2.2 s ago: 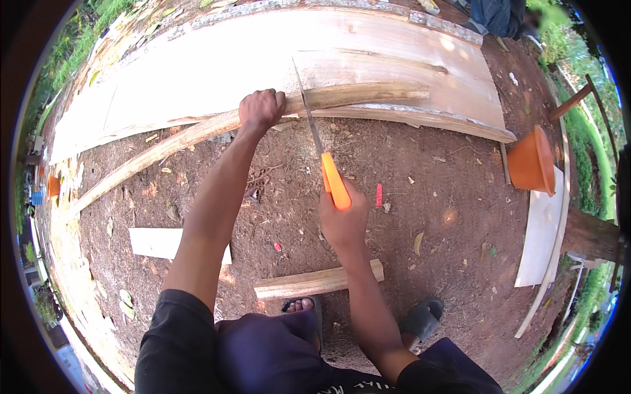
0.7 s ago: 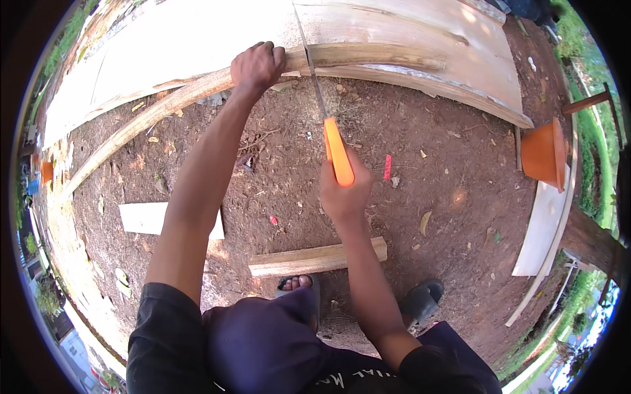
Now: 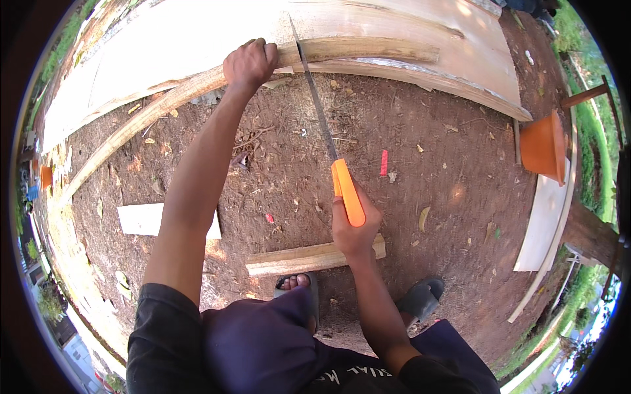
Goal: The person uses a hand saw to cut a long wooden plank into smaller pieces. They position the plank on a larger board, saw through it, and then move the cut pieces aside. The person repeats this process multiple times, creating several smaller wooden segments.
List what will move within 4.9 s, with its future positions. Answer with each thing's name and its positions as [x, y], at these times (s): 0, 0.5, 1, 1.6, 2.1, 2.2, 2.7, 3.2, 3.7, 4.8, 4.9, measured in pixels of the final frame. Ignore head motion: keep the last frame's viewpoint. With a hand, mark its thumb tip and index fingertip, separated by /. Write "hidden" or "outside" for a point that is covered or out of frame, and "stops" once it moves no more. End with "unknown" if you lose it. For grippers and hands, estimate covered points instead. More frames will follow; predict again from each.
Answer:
hand saw with orange handle: [332, 156] [309, 81] [318, 109] [338, 176] [457, 188] [445, 186] [450, 193] [441, 202] stops
long wooden plank: [170, 100] [171, 102] [170, 104] [166, 101] [156, 106] stops
short wooden segment: [370, 48] [369, 50] [365, 50] [368, 40] [366, 40] [373, 43] [391, 30] [374, 126] [313, 139] [279, 151] [280, 152]
left hand: [266, 48]/[261, 62] [265, 47]/[260, 60] [265, 50]/[261, 63] [262, 46]/[258, 57] [301, 37]/[290, 28] [332, 44]/[323, 26] [364, 39]/[359, 29] [368, 161]/[371, 149] [313, 146]/[313, 142] [261, 153]/[275, 142] [263, 152]/[276, 143]
right hand: [338, 200]/[347, 171] [315, 124]/[318, 100] [325, 148]/[330, 122] [349, 226]/[361, 198] [409, 221]/[441, 209] [398, 224]/[426, 208] [432, 221]/[455, 207] [363, 255]/[401, 213] [313, 270]/[344, 228] [318, 264]/[318, 241] [319, 265]/[317, 242]

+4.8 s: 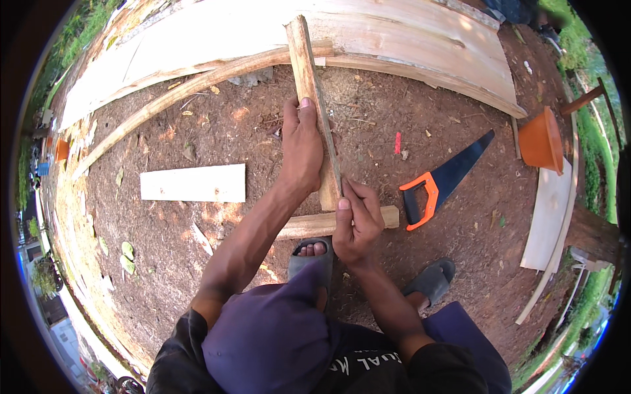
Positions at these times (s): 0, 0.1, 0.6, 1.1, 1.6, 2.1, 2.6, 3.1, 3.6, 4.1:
long wooden plank: [189, 89] [189, 89] [189, 89] [189, 89] [189, 89] [189, 89] [195, 88] [211, 149] [205, 144] [205, 144]
short wooden segment: [315, 113] [316, 115] [327, 135] [338, 140] [375, 166] stops
left hand: [307, 101]/[315, 101] [308, 102]/[316, 102] [316, 107]/[333, 121] [332, 114]/[351, 133] [327, 138]/[326, 141] [294, 118]/[299, 124] [250, 57]/[253, 64] [244, 137]/[256, 143] [292, 205]/[288, 182] [310, 225]/[304, 203]
right hand: [343, 201]/[345, 180] [345, 201]/[344, 180] [359, 205]/[351, 183] [374, 200]/[363, 180] [397, 165]/[391, 151] [312, 189]/[319, 172] [345, 193]/[352, 180] [323, 220]/[329, 208] [321, 210]/[329, 199] [353, 236]/[343, 209]

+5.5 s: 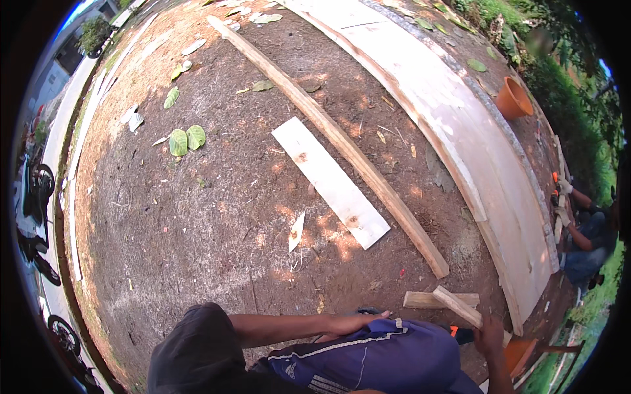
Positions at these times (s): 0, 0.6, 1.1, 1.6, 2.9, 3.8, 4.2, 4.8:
hand saw with orange handle: [461, 335] [467, 333] [457, 333] [470, 350] [479, 344] stops
short wooden segment: [467, 312] [462, 276] stops
left hand: [382, 310]/[390, 321] [386, 280]/[386, 295] [453, 365]/[450, 362] [435, 358]/[426, 352] [432, 251]/[426, 237] [466, 218]/[473, 212] [473, 215]/[478, 209] [473, 216]/[477, 210]
right hand: [474, 326]/[482, 309] [448, 330]/[462, 330] [427, 346]/[432, 348] [456, 359]/[466, 360] [486, 282]/[491, 284] [488, 270]/[491, 278] [490, 266]/[489, 276] [476, 306]/[480, 309]

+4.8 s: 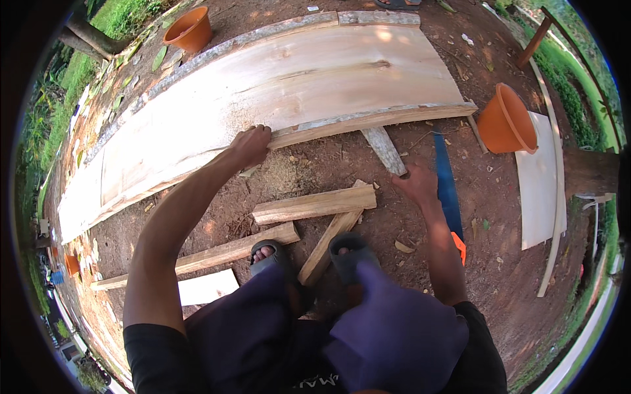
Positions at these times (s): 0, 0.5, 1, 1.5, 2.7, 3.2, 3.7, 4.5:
short bark-covered wood piece: [383, 150] [385, 150] [381, 146] [381, 150] [314, 180] [299, 164] [299, 155] [293, 153]
left hand: [266, 151]/[263, 141] [235, 97]/[223, 88] [284, 153]/[279, 133] [276, 136]/[281, 132] [283, 145]/[279, 141] [279, 144]/[274, 137] stops
right hand: [393, 177]/[406, 168] [402, 177]/[415, 165] [378, 162]/[398, 146] [387, 171]/[404, 156] [339, 184]/[335, 173] [327, 165]/[329, 151] [331, 161]/[338, 150] [333, 149]/[334, 140]

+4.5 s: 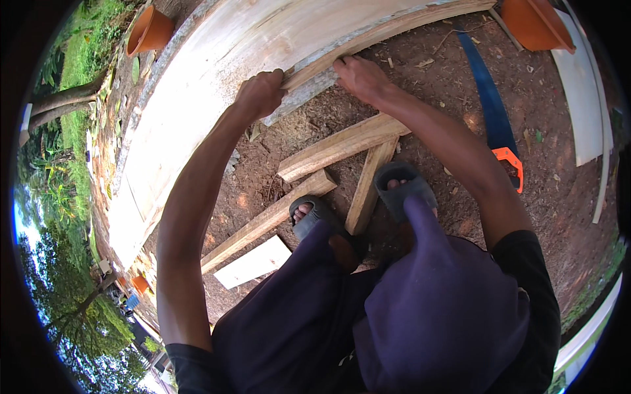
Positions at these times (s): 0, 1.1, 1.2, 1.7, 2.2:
left hand: [288, 90]/[278, 84] [226, 94]/[220, 92] [232, 97]/[226, 91] [241, 103]/[235, 96] [244, 110]/[235, 100]
right hand: [347, 76]/[344, 65] [320, 46]/[325, 29] [313, 36]/[318, 18] [329, 48]/[332, 30] [323, 57]/[329, 38]

